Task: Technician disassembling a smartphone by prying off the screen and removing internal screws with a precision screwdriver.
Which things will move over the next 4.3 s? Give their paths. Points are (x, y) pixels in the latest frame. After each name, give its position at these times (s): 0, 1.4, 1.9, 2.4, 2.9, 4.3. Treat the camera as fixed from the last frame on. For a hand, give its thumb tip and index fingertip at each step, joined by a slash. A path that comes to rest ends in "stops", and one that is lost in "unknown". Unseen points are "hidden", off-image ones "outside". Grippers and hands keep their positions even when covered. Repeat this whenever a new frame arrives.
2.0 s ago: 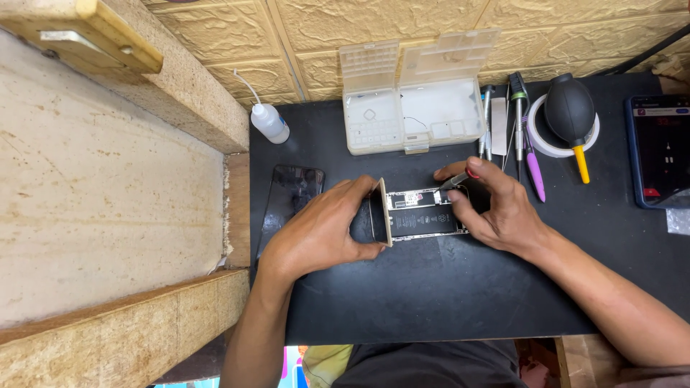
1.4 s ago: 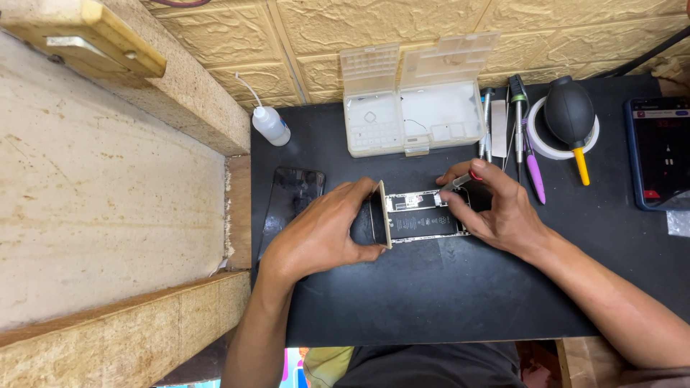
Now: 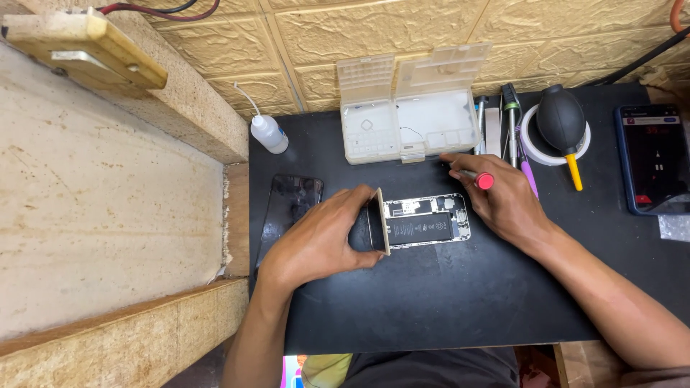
red-capped precision screwdriver: (473, 177) (497, 165) (495, 164) (459, 184) (459, 184) (474, 195)
right hand: (452, 173)/(450, 167) (468, 159)/(480, 155) (487, 169)/(479, 164) (464, 174)/(450, 160) (464, 175)/(454, 158) (462, 211)/(454, 201)

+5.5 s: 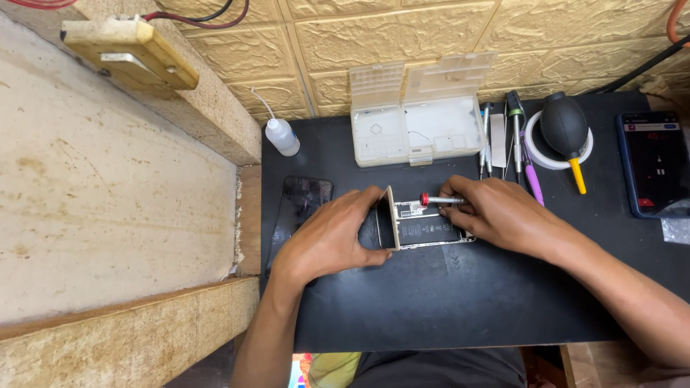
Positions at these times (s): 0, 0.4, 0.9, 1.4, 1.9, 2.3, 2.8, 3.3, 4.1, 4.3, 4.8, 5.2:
red-capped precision screwdriver: (444, 200) (473, 161) (490, 155) (437, 173) (414, 186) (412, 185) (410, 188) (406, 192) (406, 191) (407, 190) (415, 184) (471, 139)
right hand: (449, 215)/(451, 207) (467, 174)/(468, 171) (483, 171)/(475, 160) (430, 192)/(448, 132) (401, 192)/(413, 156) (399, 192)/(411, 157) (395, 192)/(403, 158) (394, 201)/(399, 168) (399, 208)/(400, 166) (397, 204)/(404, 162) (408, 200)/(424, 148) (452, 166)/(454, 146)

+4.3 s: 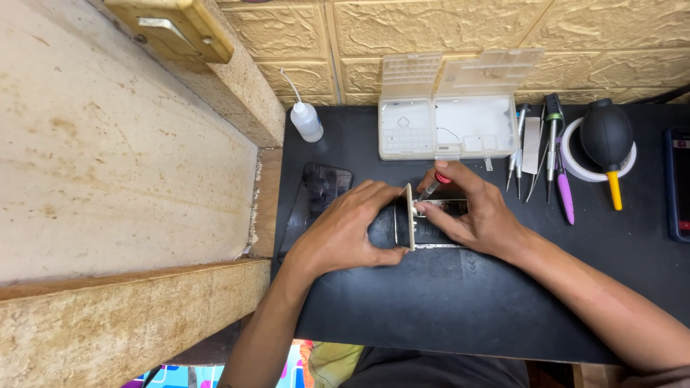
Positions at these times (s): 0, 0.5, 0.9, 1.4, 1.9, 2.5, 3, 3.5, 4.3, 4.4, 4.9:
red-capped precision screwdriver: (431, 189) (440, 183) (507, 142) (463, 181) (483, 158) (439, 187) (436, 194) (435, 196) stops
right hand: (420, 202)/(432, 159) (430, 198)/(455, 146) (482, 167)/(487, 147) (484, 187)/(458, 171) (480, 174)/(473, 158) (428, 201)/(453, 161) (425, 206)/(448, 168) (424, 207)/(445, 171) (421, 209)/(438, 174) (428, 206)/(431, 185) (426, 210)/(439, 177)

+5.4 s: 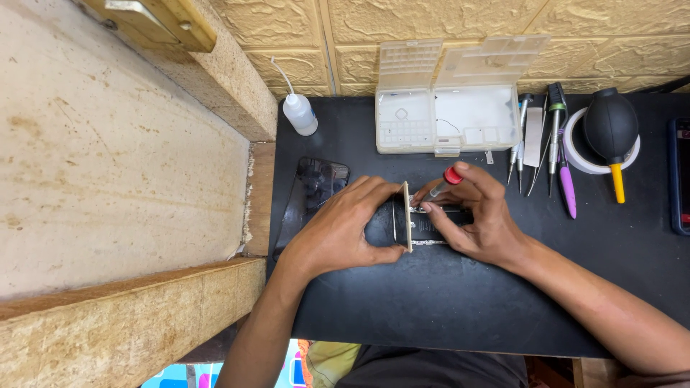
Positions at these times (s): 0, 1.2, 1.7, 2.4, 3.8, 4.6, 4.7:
red-capped precision screwdriver: (439, 189) (475, 169) (495, 150) (434, 183) (425, 195) (445, 182) (452, 176)
right hand: (428, 206)/(457, 159) (480, 182)/(465, 166) (488, 166)/(484, 153) (425, 195)/(440, 152) (417, 208)/(421, 175) (429, 198)/(465, 147) (437, 194)/(483, 137)

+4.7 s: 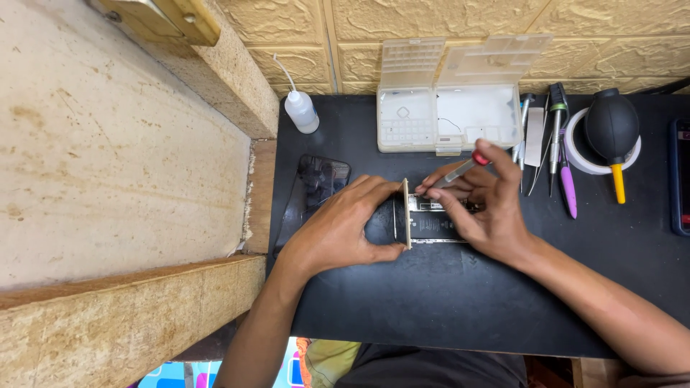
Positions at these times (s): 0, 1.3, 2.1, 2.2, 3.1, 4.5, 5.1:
red-capped precision screwdriver: (454, 175) (484, 157) (484, 158) (484, 158) (481, 163) (448, 185) (442, 188)
right hand: (439, 193)/(485, 136) (474, 169)/(472, 155) (468, 173)/(465, 159) (467, 171)/(466, 158) (464, 169)/(468, 154) (434, 197)/(466, 147) (424, 196)/(452, 159)

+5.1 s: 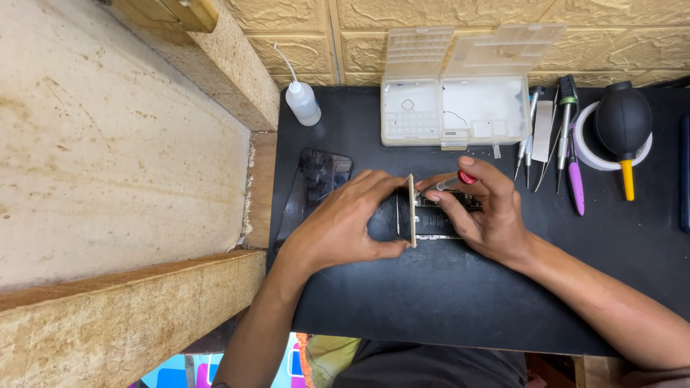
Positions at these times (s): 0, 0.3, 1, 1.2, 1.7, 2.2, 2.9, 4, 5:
red-capped precision screwdriver: (447, 183) (445, 182) (437, 180) (433, 182) (431, 177) (431, 180) (438, 178) stops
right hand: (428, 191)/(459, 154) (423, 186)/(451, 153) (416, 186)/(436, 151) (416, 189)/(433, 156) (420, 188)/(431, 149) (428, 186)/(433, 152) (420, 190)/(445, 146) (425, 187)/(457, 135) (433, 187)/(453, 142)

